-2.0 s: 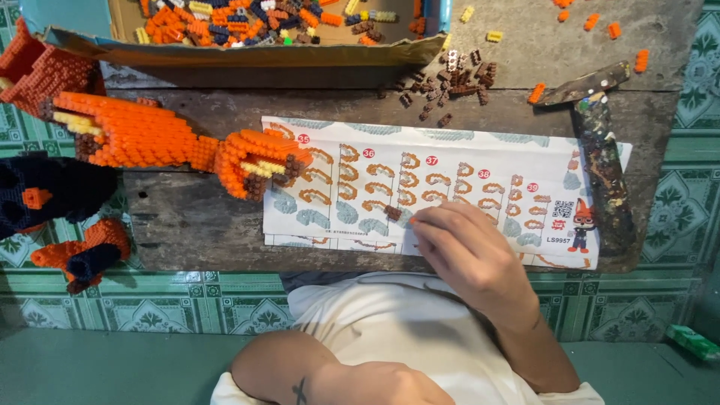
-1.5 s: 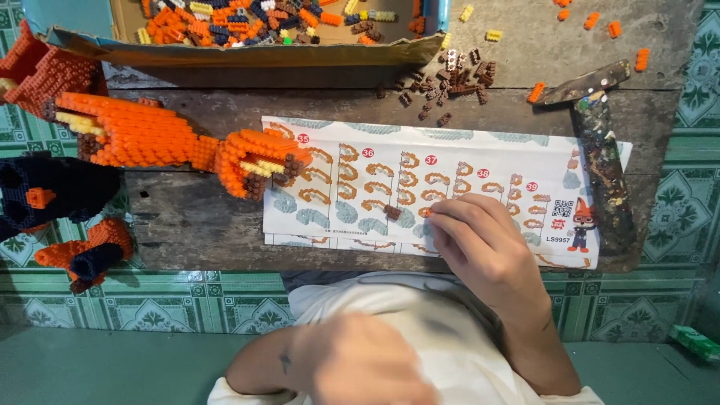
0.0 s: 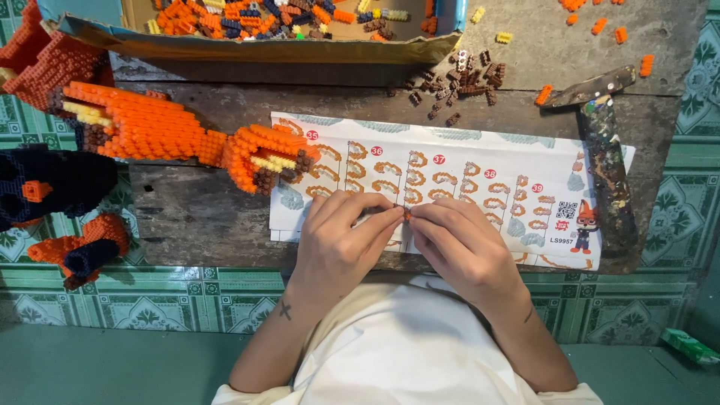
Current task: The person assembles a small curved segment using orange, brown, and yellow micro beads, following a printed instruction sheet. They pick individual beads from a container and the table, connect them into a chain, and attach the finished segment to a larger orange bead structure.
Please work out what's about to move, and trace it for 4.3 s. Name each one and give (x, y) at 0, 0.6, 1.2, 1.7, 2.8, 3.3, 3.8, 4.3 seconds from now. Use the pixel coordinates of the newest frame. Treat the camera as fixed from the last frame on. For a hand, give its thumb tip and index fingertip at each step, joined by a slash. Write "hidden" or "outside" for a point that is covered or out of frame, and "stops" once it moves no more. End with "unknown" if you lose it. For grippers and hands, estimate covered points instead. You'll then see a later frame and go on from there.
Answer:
small brown and orange bead segment: (403, 213) (402, 212) (408, 211) (405, 210) (423, 230) (421, 227) (420, 222) (394, 202)
orange bead: (600, 26) (600, 26) (600, 26) hidden (431, 229) (429, 228) hidden hidden
left hand: (399, 216)/(402, 214) (399, 213)/(402, 212) (390, 221)/(401, 203) (398, 222)/(397, 208) (414, 242)/(413, 218) (418, 241)/(414, 218) (417, 231)/(415, 204) (396, 219)/(402, 204)
right hand: (415, 215)/(410, 216) (411, 219)/(405, 219) (433, 230)/(422, 208) (599, 21)/(597, 5) (438, 235)/(436, 225) (433, 236)/(433, 225) (433, 231)/(431, 218) (579, 23)/(572, 3)

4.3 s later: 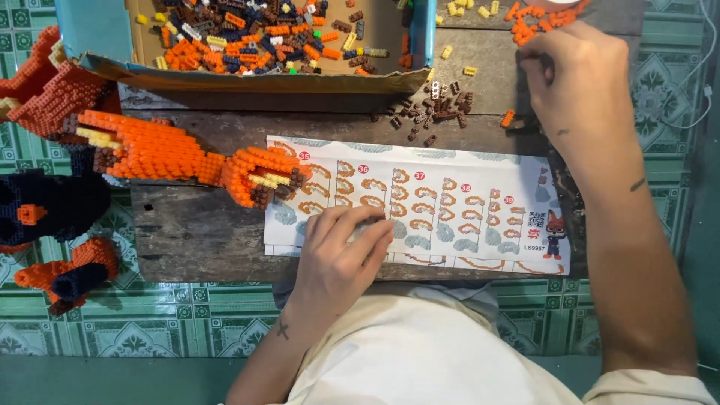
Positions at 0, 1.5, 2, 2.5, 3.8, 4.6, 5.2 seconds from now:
orange bead: (521, 53) (398, 228) hidden hidden hidden hidden hidden
left hand: (384, 239)/(390, 224) (394, 239)/(393, 225) (393, 238)/(395, 227) (400, 241)/(389, 231) (396, 235)/(392, 233) (386, 237)/(384, 221) (388, 238)/(384, 222)
right hand: (534, 64)/(526, 48) (406, 234)/(409, 235) (400, 232)/(397, 235) (436, 231)/(424, 226) (415, 242)/(400, 231) (542, 45)/(536, 26) (494, 167)/(484, 141)

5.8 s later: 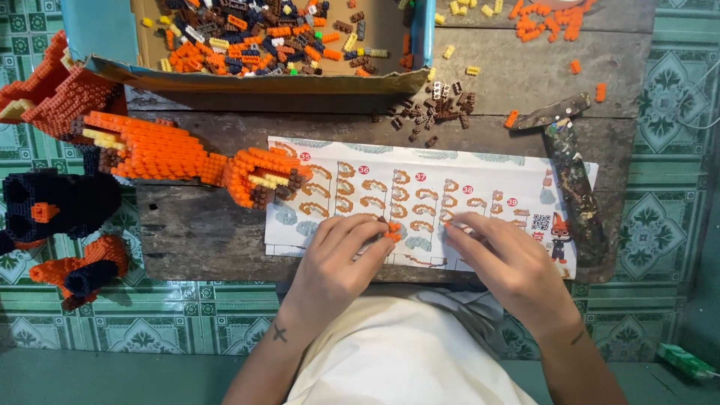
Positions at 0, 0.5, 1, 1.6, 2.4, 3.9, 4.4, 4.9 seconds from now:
orange bead: (448, 224) (434, 230) (416, 229) (415, 228) hidden hidden hidden hidden
left hand: (388, 251)/(391, 238) (392, 249)/(397, 236) (404, 245)/(402, 240) (401, 246)/(403, 240) (390, 256)/(398, 236) stops
right hand: (459, 249)/(450, 230) (434, 245)/(436, 237) (423, 233)/(418, 235) (423, 231)/(417, 232) (415, 251)/(411, 227) (564, 53)/(567, 31) (473, 224)/(466, 204) (458, 253)/(441, 229)

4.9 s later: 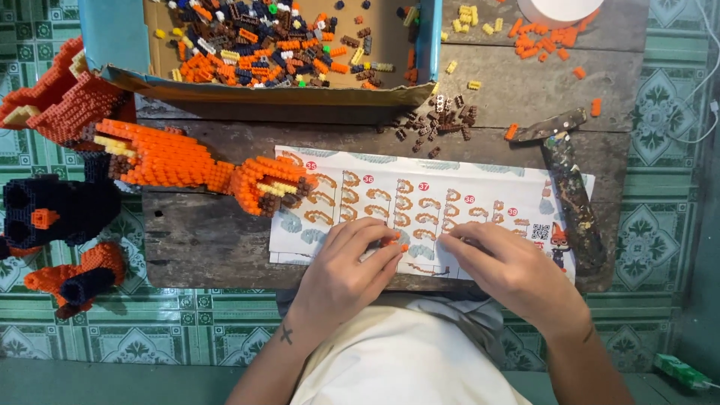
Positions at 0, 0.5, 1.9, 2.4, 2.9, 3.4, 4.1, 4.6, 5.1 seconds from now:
orange bead: (442, 234) (417, 243) (408, 247) hidden hidden hidden hidden hidden hidden
orange bead: (579, 73) (579, 73) (579, 73) (579, 73) hidden hidden hidden (411, 241) (409, 241)
left hand: (396, 259)/(399, 246) (400, 251)/(405, 245) (399, 250)/(405, 246) (392, 262)/(409, 244) (395, 263)/(411, 244) (394, 260)/(407, 242) (393, 259)/(403, 239) (398, 246)/(406, 241) (397, 244)/(406, 239)
right hand: (462, 261)/(446, 238) (420, 253)/(418, 250) (418, 248)/(412, 249) (493, 204)/(484, 186) (580, 88)/(574, 68) (456, 241)/(452, 226) (441, 246)/(440, 235) (423, 241)/(417, 245) (420, 244)/(417, 246)

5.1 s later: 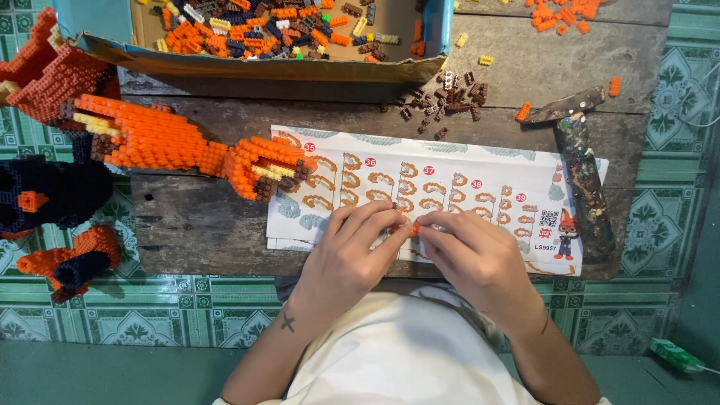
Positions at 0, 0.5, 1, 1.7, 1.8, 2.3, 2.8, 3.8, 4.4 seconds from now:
left hand: (400, 231)/(409, 227) (396, 248)/(407, 225) stops
right hand: (424, 231)/(420, 234) (423, 253)/(421, 238) (532, 112)/(515, 106) (529, 116)/(522, 99) (487, 186)/(477, 168) (447, 241)/(435, 219) (434, 233)/(431, 225) (434, 235)/(427, 225) (427, 241)/(423, 225)

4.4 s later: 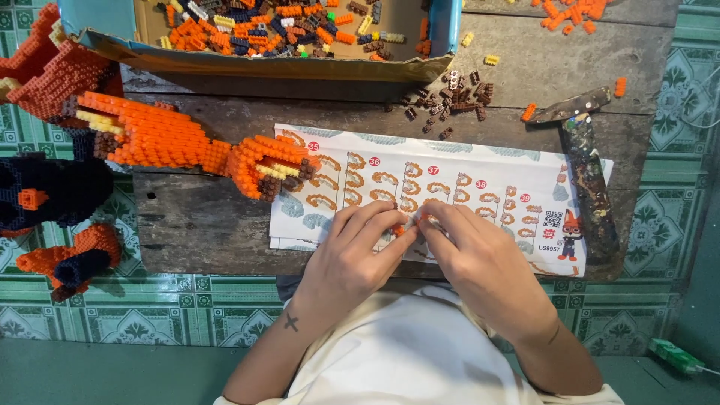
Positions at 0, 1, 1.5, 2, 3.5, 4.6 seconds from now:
left hand: (402, 249)/(412, 227) (395, 247)/(411, 219) (396, 237)/(417, 227) (397, 237)/(418, 227) (396, 247)/(408, 223) (395, 236)/(417, 224)
right hand: (430, 241)/(426, 225) (572, 37)/(570, 25) (470, 216)/(462, 204) (444, 221)/(433, 217) (432, 246)/(424, 221) (428, 223)/(427, 220)

